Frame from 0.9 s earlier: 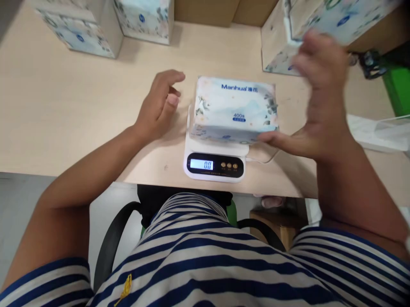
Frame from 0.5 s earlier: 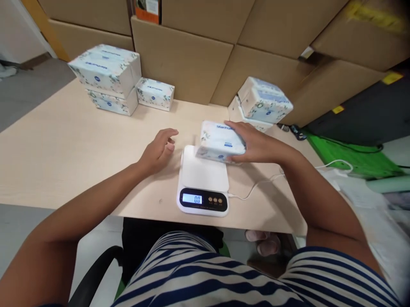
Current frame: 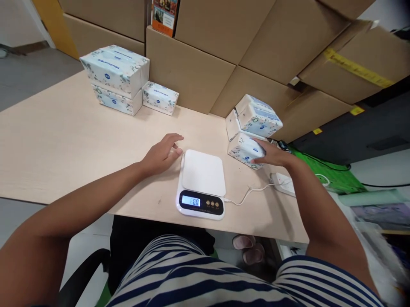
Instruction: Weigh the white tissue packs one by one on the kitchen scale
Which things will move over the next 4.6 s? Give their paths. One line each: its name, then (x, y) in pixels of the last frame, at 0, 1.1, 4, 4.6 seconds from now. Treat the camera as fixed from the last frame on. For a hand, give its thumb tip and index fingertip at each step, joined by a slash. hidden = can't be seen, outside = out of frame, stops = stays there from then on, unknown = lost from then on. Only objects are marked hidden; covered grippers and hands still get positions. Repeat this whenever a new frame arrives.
white floral tissue pack: (160, 98) (160, 98) (222, 166) (223, 164)
left hand: (181, 150)/(182, 140) (181, 152)/(182, 142) (193, 169)/(193, 128) (160, 131)/(166, 119)
right hand: (249, 160)/(249, 140) (174, 115)/(180, 99) (219, 188)/(224, 155) (269, 164)/(261, 136)

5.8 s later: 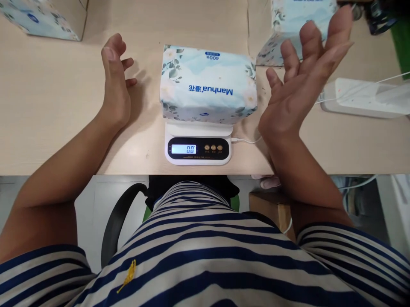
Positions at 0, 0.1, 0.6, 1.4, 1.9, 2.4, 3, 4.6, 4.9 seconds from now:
white floral tissue pack: (208, 84) (208, 84) (208, 84) outside outside stops
white floral tissue pack: outside outside outside outside outside outside outside (213, 87) (214, 84)
left hand: (102, 42)/(119, 37) (105, 44)/(120, 39) (101, 64)/(117, 38) (120, 60)/(127, 48) (143, 67)/(148, 67) (135, 69)/(142, 67) (113, 63)/(103, 52) (182, 120)/(162, 70) (169, 136)/(158, 65)
right hand: (349, 46)/(321, 9) (343, 54)/(322, 8) (206, 136)/outside (296, 33)/outside outside outside unknown

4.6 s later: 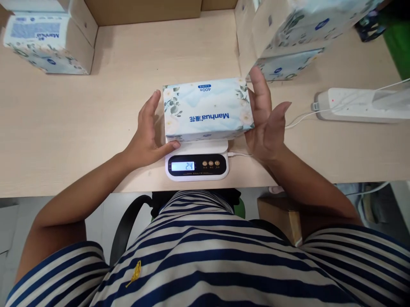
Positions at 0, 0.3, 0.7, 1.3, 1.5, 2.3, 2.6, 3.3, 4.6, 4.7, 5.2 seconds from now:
white floral tissue pack: (207, 110) (207, 109) (208, 109) (202, 116) (192, 113) (187, 11) (190, 14) (209, 4) (214, 14) stops
white floral tissue pack: (49, 44) (49, 44) (49, 44) (49, 44) (49, 44) (49, 44) (49, 44) (49, 44) (41, 52) (39, 48) (51, 59)
left hand: (181, 139)/(161, 95) (169, 155)/(157, 95) (156, 145)/(154, 93) (157, 148)/(152, 93) (161, 146)/(148, 94) (155, 125)/(109, 74) (148, 120)/(103, 76) (150, 124)/(122, 86) (78, 51)/(41, 21) (77, 55)/(46, 26) (89, 72)/(60, 43)
right hand: (284, 110)/(244, 63) (287, 103)/(245, 61) (298, 83)/(253, 62) (292, 77)/(251, 68) (210, 151)/(207, 96) (191, 28)/outside (180, 32)/(176, 1) (183, 34)/(175, 23) (275, 122)/(288, 112) (280, 119)/(299, 105) (283, 119)/(296, 99)

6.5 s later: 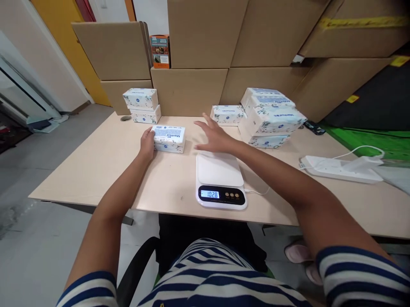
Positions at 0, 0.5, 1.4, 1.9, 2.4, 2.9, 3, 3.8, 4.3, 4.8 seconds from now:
white floral tissue pack: (168, 139) (200, 128) (232, 150) (232, 150) (232, 150) (232, 150) (232, 150) (213, 114) (219, 106) (221, 106)
left hand: (156, 129)/(155, 128) (168, 135)/(182, 120) (197, 156)/(194, 132) (187, 153)/(188, 132) (191, 153)/(189, 138) (193, 154)/(190, 138) (194, 155)/(191, 138) (181, 144)/(183, 135) (187, 147)/(190, 142) (197, 155)/(199, 151)
right hand: (194, 151)/(192, 124) (203, 149)/(207, 111) (271, 158)/(259, 130) (290, 157)/(275, 128) (283, 158)/(270, 130) (279, 159)/(267, 130) (276, 159)/(270, 130) (222, 127)/(212, 100) (210, 100)/(211, 94) (164, 97)/(166, 90)

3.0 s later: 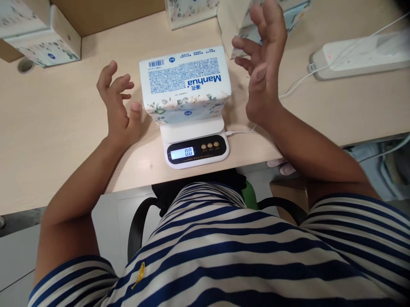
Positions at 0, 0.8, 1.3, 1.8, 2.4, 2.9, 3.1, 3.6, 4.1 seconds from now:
white floral tissue pack: (186, 85) (146, 3) outside outside outside stops
white floral tissue pack: (22, 16) (22, 16) (22, 16) (22, 16) (36, 28) outside (9, 19) (192, 94) (188, 90)
left hand: (137, 110)/(127, 77) (110, 96)/(113, 77) (121, 101)/(131, 87) (144, 109)/(151, 97) (155, 112)/(155, 97) (147, 108)/(146, 92) (151, 103)/(148, 87) (154, 116)/(148, 92) (153, 117)/(151, 97)
right hand: (261, 79)/(253, 4) (173, 35)/outside outside outside (39, 51)/(2, 2) outside unknown

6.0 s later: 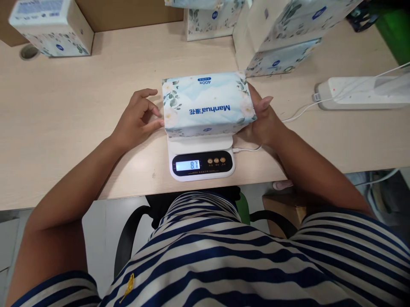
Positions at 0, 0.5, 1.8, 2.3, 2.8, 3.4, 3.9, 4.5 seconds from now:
white floral tissue pack: (208, 104) hidden (175, 105) (103, 16) outside (146, 9) (192, 43) (206, 36)
left hand: (166, 124)/(157, 115) (149, 106)/(155, 113) (130, 101)/(150, 117) (133, 100)/(150, 115) (135, 99)/(143, 98) (135, 99)/(142, 97) (139, 102)/(144, 96) (145, 106)/(138, 88)

